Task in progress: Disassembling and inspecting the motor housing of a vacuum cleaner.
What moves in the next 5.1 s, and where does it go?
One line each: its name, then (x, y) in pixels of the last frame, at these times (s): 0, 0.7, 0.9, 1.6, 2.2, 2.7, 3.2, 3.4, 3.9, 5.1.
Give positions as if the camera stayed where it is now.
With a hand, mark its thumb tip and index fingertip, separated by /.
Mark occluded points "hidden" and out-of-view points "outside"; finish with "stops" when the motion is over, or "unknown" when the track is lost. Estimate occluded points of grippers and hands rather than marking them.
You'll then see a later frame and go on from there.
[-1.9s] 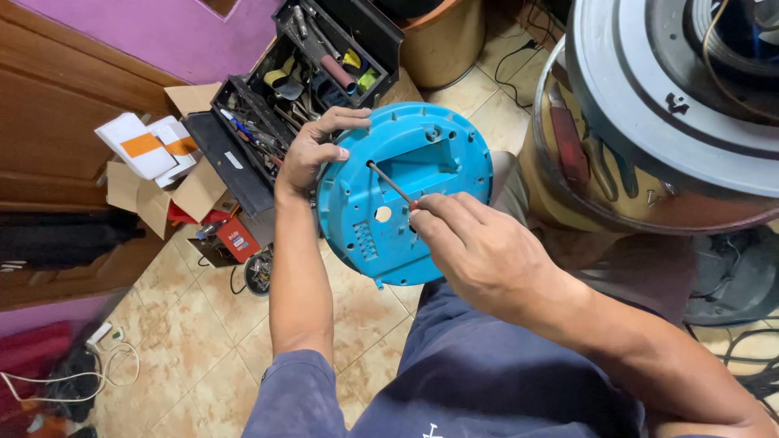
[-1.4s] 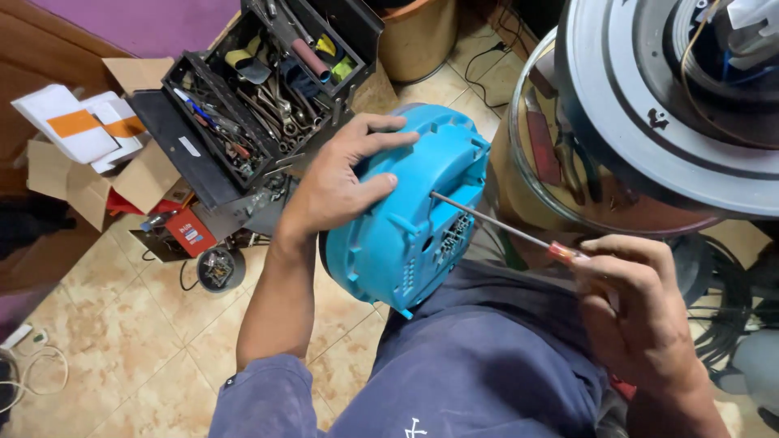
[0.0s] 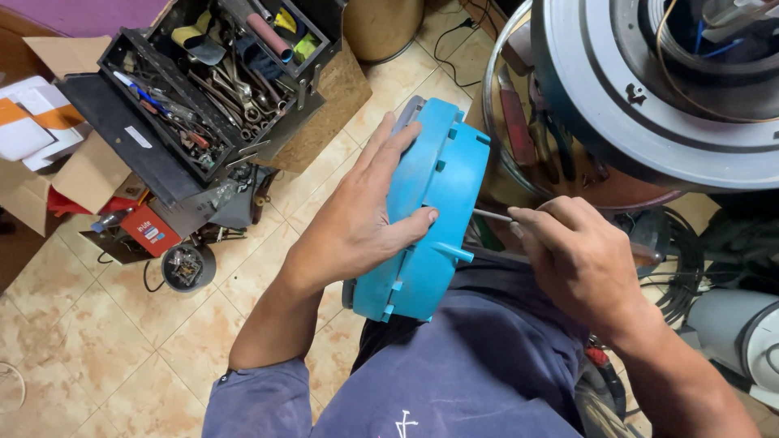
round blue and gray motor housing: (414, 209) (394, 203) (395, 204) (413, 195) (376, 173) (414, 184) (422, 202) (409, 205) (411, 205) (429, 217)
long red-handled screwdriver: (562, 235) (720, 174) (716, 79) (720, 51) stops
small metal screw: hidden hidden hidden hidden hidden (498, 239) (531, 235) hidden hidden hidden
left hand: (430, 218)/(419, 129) (398, 211)/(382, 122) (396, 208)/(387, 124) (419, 217)/(390, 115) (472, 253)/(498, 199) (464, 256)/(464, 171) (412, 242)/(375, 151) (376, 220)/(346, 141) (345, 200)/(337, 137) (349, 202)/(370, 142)
right hand: (529, 232)/(512, 211) (672, 149)/(664, 138) (696, 80)/(675, 57) (682, 141)/(676, 114) (483, 187)/(481, 214) (508, 198)/(488, 198) (557, 201)/(531, 201) (585, 196)/(565, 190) (619, 197)/(630, 168) (592, 196)/(600, 178)

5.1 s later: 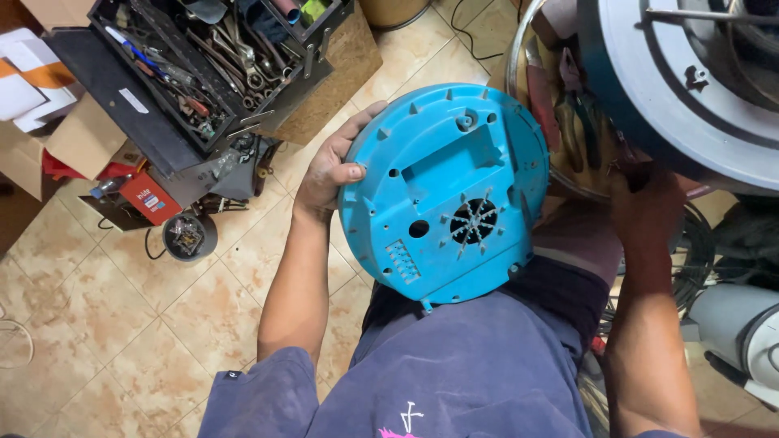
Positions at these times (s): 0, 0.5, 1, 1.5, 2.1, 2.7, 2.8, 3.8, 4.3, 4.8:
round blue and gray motor housing: (443, 195) (441, 193) (424, 199) (429, 195) (444, 188) (441, 183) (441, 187) (441, 193) (430, 196) (427, 197)
short clear-handled screwdriver: (622, 146) (622, 146) (622, 146) (622, 146) (622, 146) (622, 146) (623, 150) (634, 203) (508, 172) (480, 161)
small metal screw: hidden (528, 192) (468, 136) hidden hidden hidden hidden hidden hidden hidden
left hand: (358, 174)/(382, 108) (347, 172)/(374, 108) (344, 182)/(366, 111) (341, 179)/(367, 113) (430, 119)/(406, 98) (419, 120)/(410, 102) (417, 127)/(409, 105) (418, 161)/(412, 99) (421, 170)/(406, 101) (421, 168)/(405, 112)
right hand: (618, 179)/(627, 160) (530, 209)/(539, 191) (464, 136)/(461, 126) (469, 163)/(509, 89) (461, 165)/(503, 74) (592, 158)/(587, 140) (643, 179)/(645, 158) (643, 221)/(674, 221) (511, 181)/(538, 173) (469, 166)/(483, 143)

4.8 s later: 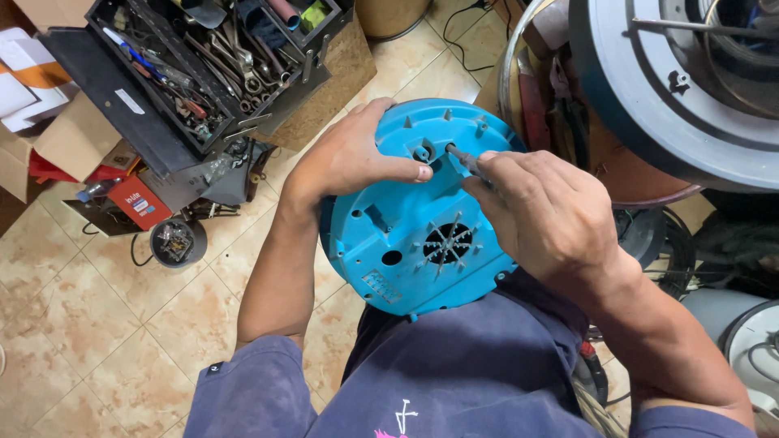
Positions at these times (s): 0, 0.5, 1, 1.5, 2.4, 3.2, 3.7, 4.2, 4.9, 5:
short clear-handled screwdriver: (480, 172) (472, 157) (473, 157) (481, 168) (502, 179) (514, 178) (514, 186) (511, 183) (514, 181) (512, 175)
left hand: (419, 178)/(403, 124) (424, 178)/(402, 117) (427, 172)/(399, 118) (430, 178)/(401, 118) (440, 183)/(381, 123) (460, 192)/(386, 129) (459, 192)/(384, 128) (452, 189)/(384, 129) stops
right hand: (468, 177)/(483, 155) (466, 154)/(479, 142) (482, 172)/(472, 148) (485, 180)/(483, 145) (518, 180)/(531, 168) (509, 174)/(534, 189) (506, 216)/(505, 158) (524, 199)/(528, 170) (518, 184)/(534, 166) (533, 174)/(548, 153)

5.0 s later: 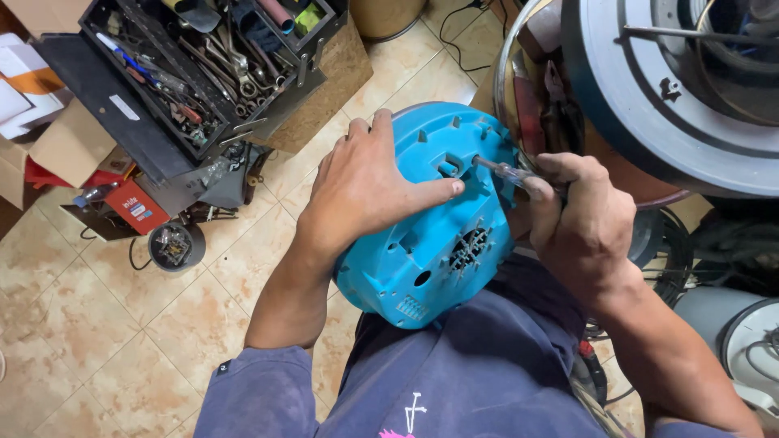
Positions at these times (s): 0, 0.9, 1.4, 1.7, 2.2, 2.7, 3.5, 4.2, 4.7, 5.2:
round blue and gray motor housing: (425, 215) (425, 217) (413, 208) (414, 204) (436, 211) (453, 215) (454, 214) (457, 210) (449, 211) (456, 216)
short clear-handled screwdriver: (519, 178) (521, 191) (530, 236) (521, 220) (537, 240) (548, 245) (564, 238) (575, 216) (552, 226) (559, 244)
left hand: (455, 187)/(385, 126) (455, 189)/(387, 130) (403, 181)/(374, 138) (410, 204)/(369, 158) (436, 229)/(396, 169) (455, 249)/(423, 175) (425, 236)/(437, 191) (455, 232)/(453, 191) (472, 254)/(437, 174) (473, 269)/(449, 193)
right hand: (540, 176)/(556, 157) (518, 192)/(538, 168) (540, 251)/(552, 227) (532, 236)/(531, 219) (555, 237)/(553, 273) (558, 243)/(534, 262) (556, 246)/(556, 224) (567, 216)/(559, 202) (552, 228)/(542, 225) (557, 224)/(560, 251)

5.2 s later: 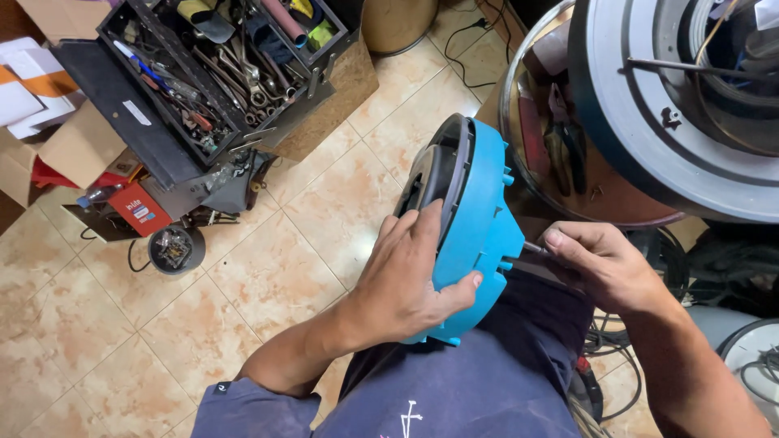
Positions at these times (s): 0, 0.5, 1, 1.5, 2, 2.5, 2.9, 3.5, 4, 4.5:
round blue and gray motor housing: (458, 227) (438, 231) (426, 226) (428, 234) (418, 229) (412, 225) (429, 220) stops
short clear-handled screwdriver: (557, 257) (534, 263) (517, 257) (522, 277) (527, 267) (515, 256) (528, 260) (538, 243) (533, 232) (531, 233)
left hand: (474, 280)/(451, 205) (461, 248)/(421, 204) (440, 228)/(402, 157) (445, 240)/(412, 201) (435, 226)/(406, 182) (427, 216)/(405, 172) (436, 224)/(413, 167) (436, 181)/(427, 155) stops
right hand: (555, 237)/(558, 263) (524, 270)/(523, 252) (512, 256)/(508, 242) (513, 290)/(510, 262) (529, 290)/(528, 255) (525, 275)/(524, 247) (537, 271)/(529, 247) (552, 244)/(551, 241) (549, 246)/(562, 242) (545, 246)/(559, 240)

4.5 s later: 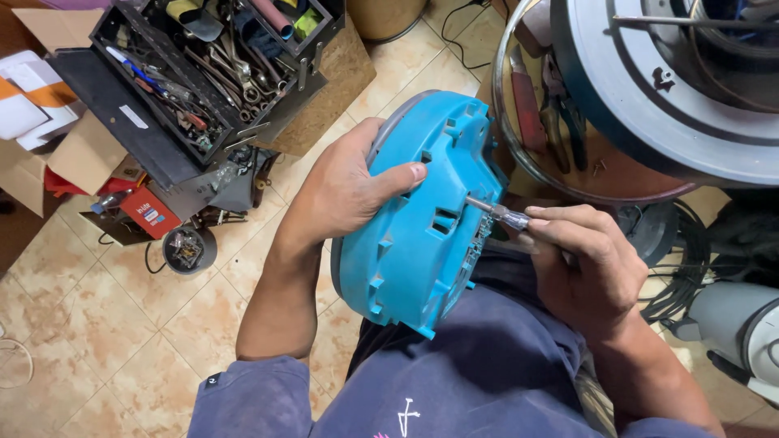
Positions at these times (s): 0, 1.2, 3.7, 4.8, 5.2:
round blue and gray motor housing: (414, 211) (413, 215) (394, 202) stops
long red-handled screwdriver: (738, 24) (738, 24) (733, 217) (489, 235) (521, 210)
left hand: (417, 174)/(402, 153) (415, 180)/(399, 158) (335, 148)/(355, 106) (355, 145)/(364, 138) (358, 145)/(364, 138)
right hand: (529, 231)/(541, 225) (556, 231)/(563, 194) (771, 288)/(734, 266) (515, 272)/(506, 268) (548, 235)/(548, 213)

